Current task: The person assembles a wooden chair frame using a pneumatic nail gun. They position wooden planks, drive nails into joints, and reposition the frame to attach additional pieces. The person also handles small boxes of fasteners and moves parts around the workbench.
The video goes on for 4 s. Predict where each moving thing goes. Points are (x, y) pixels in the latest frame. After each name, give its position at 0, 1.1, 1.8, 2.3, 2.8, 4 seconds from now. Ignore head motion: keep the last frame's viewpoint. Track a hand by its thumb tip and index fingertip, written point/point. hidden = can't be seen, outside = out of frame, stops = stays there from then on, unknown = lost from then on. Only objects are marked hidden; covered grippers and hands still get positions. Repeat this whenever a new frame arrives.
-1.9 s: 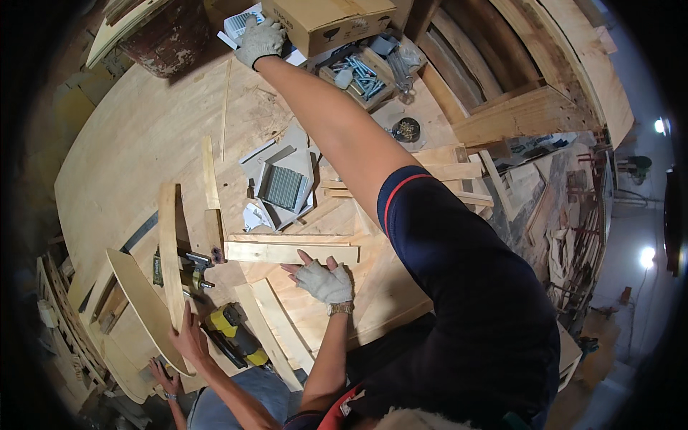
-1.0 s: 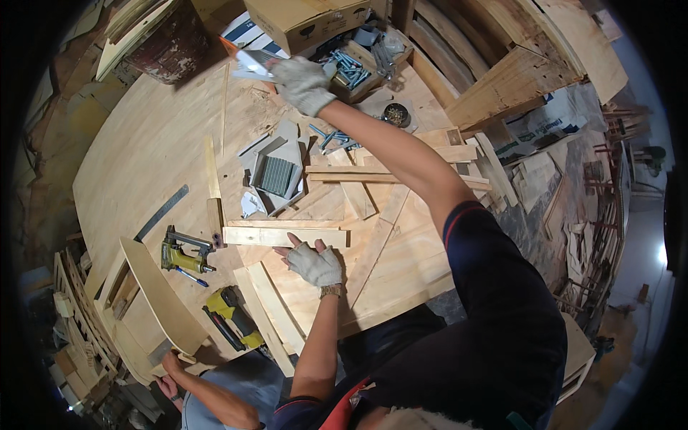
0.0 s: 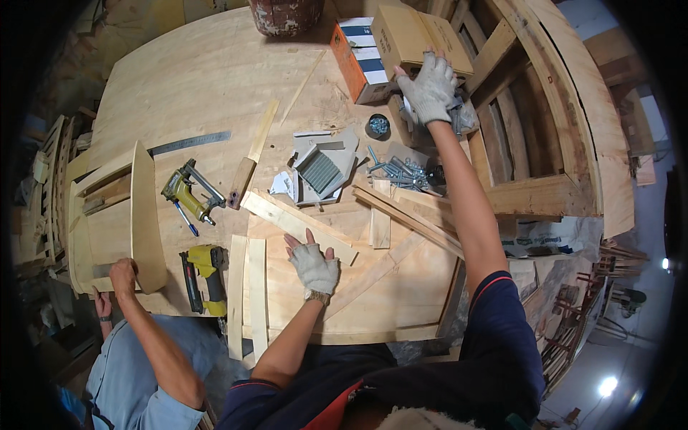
brown cardboard staples box: (421, 45) (421, 50) (437, 80) (438, 122) (437, 123) (439, 129)
white, blue and orange carton: (361, 58) (361, 58) (361, 58) (361, 58) (403, 54) (395, 60)
left hand: (329, 251)/(304, 230) (332, 254)/(306, 232) (330, 246)/(304, 225) (323, 248)/(294, 229) (370, 56)/(360, 55) (383, 57)/(380, 58)
right hand: (395, 70)/(435, 49) (430, 52)/(416, 60) (459, 84)/(446, 87) (460, 141)/(449, 140) (456, 145)/(451, 146) (460, 156)/(455, 154)

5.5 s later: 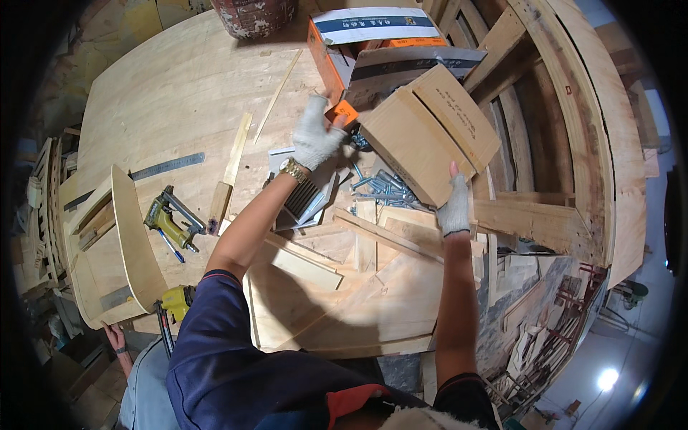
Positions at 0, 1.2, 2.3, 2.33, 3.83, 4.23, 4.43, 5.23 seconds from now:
brown cardboard staples box: (430, 135) (431, 137) (428, 134) (429, 134) (386, 206) (412, 92) (406, 55) (402, 41)
white, blue and orange carton: (382, 52) (387, 51) (387, 54) (389, 54) (352, 71) stops
left hand: (340, 112)/(328, 93) (377, 46)/(365, 36) (372, 75)/(366, 58) (373, 74)/(364, 62) (299, 202)/(309, 187) (307, 39)/(323, 34) (372, 7)/outside (318, 51)/(315, 32)
right hand: (454, 164)/(446, 161) (456, 166)/(448, 159) (451, 161)/(443, 158) (450, 162)/(442, 159) (454, 229)/(457, 212) (510, 111)/(498, 95) (473, 44)/(461, 49) (423, 105)/(434, 79)

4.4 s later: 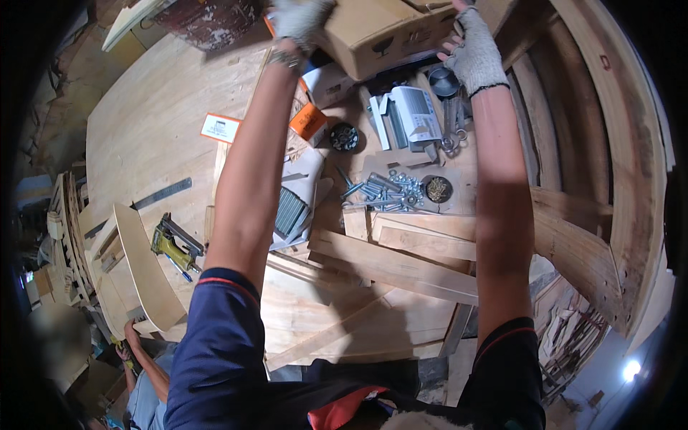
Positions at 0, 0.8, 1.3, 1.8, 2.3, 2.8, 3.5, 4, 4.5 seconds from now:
brown cardboard staples box: (382, 30) (373, 15) (373, 15) (373, 15) hidden hidden hidden hidden hidden
small orange and white fastener box: (221, 128) (221, 128) (235, 148) (218, 175) (374, 415) outside outside outside outside
left hand: outside (278, 48)/(273, 27) (252, 143)/(243, 122) (211, 130)/(231, 131) (358, 335)/(390, 356) (416, 410)/(422, 402) outside outside outside
right hand: (462, 3)/(452, 12) (396, 97)/(413, 57) (480, 333)/(481, 318) (467, 371)/(463, 360) (417, 401)/(417, 388) (416, 419)/(410, 408) outside outside outside

